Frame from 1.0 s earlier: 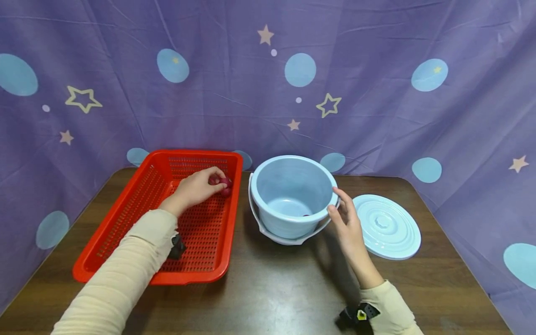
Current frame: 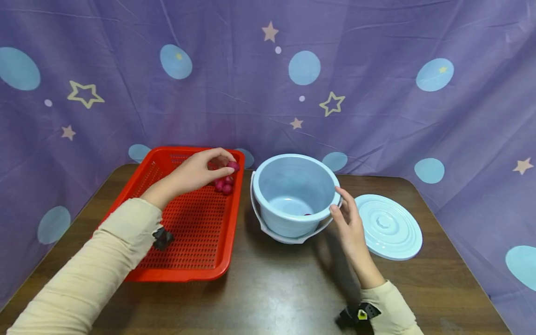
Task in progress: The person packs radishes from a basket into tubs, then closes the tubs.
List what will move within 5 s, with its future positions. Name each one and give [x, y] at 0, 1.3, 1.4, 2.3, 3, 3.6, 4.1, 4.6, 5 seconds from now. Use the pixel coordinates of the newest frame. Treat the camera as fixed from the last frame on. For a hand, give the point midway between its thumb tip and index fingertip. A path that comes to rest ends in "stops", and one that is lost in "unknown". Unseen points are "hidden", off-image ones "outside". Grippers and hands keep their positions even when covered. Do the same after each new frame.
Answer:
small red radish: [233, 167] [269, 186] [269, 186] hidden hidden hidden hidden hidden hidden
left hand: [228, 167] [264, 187] [263, 187] [242, 172] [220, 172] [209, 170] [201, 175] [200, 178] [199, 180]

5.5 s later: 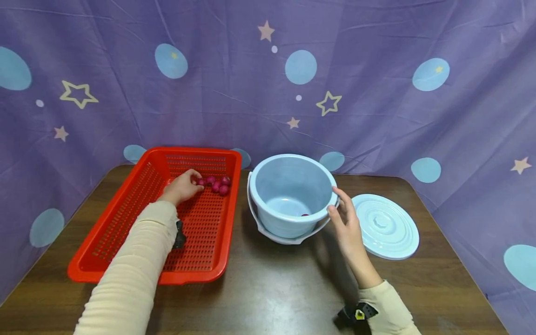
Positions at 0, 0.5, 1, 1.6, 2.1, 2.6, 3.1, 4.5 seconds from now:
small red radish: [201, 182] [205, 174] [208, 165] [230, 161] [250, 167] [262, 182] hidden [294, 201]
left hand: [196, 183] [201, 173] [204, 165] [225, 161] [245, 168] [257, 184] [255, 184] [211, 170]

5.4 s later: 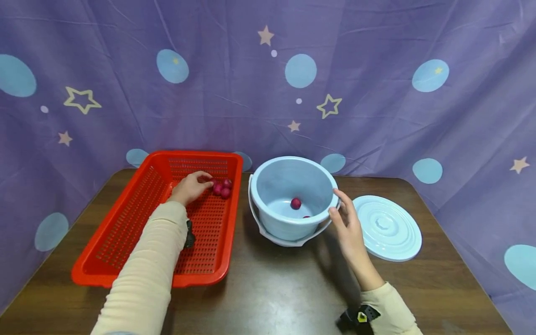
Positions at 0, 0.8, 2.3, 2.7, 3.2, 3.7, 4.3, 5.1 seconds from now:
small red radish: hidden [212, 183] [228, 167] [242, 169] [261, 177] [268, 186] [269, 194] [270, 206]
left hand: [207, 180] [206, 182] [222, 168] [237, 170] [255, 177] [261, 187] [252, 179] [224, 171]

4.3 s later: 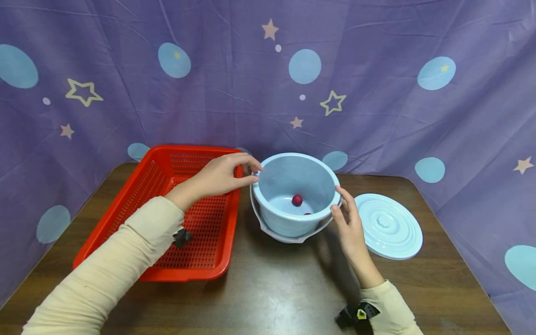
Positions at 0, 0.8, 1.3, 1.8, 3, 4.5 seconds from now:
small red radish: [270, 192] [271, 203] stops
small red radish: [219, 185] [219, 185] [219, 185] [219, 184] [219, 167] [259, 168]
left hand: [254, 177] [226, 167] [216, 177] [215, 186] [215, 169] [255, 170]

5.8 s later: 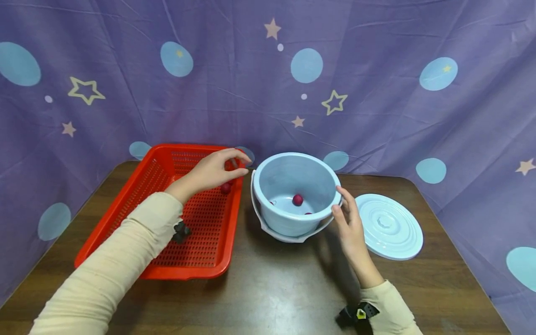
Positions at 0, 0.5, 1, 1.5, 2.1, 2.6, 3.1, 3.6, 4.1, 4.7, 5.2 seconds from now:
small red radish: [225, 188] [225, 188] [225, 188] [226, 187] [226, 186] [223, 178] [221, 169] [228, 163] [242, 163] [259, 166] [262, 171]
left hand: [243, 168] [226, 168] [218, 178] [221, 185] [221, 187] [218, 180] [216, 169] [225, 163] [239, 163] [254, 168] [258, 172]

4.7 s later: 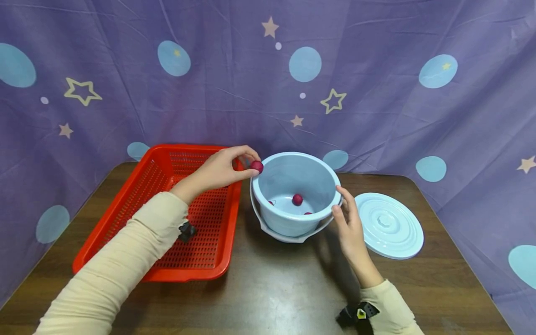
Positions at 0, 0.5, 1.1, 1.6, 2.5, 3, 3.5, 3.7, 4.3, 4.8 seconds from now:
small red radish: [225, 180] [225, 180] [225, 180] [225, 180] [225, 180] [224, 179] [224, 179] [223, 178] [221, 168] [229, 153]
left hand: [252, 168] [256, 172] [253, 170] [234, 165] [218, 174] [221, 178] [219, 179] [216, 177] [216, 167] [224, 152]

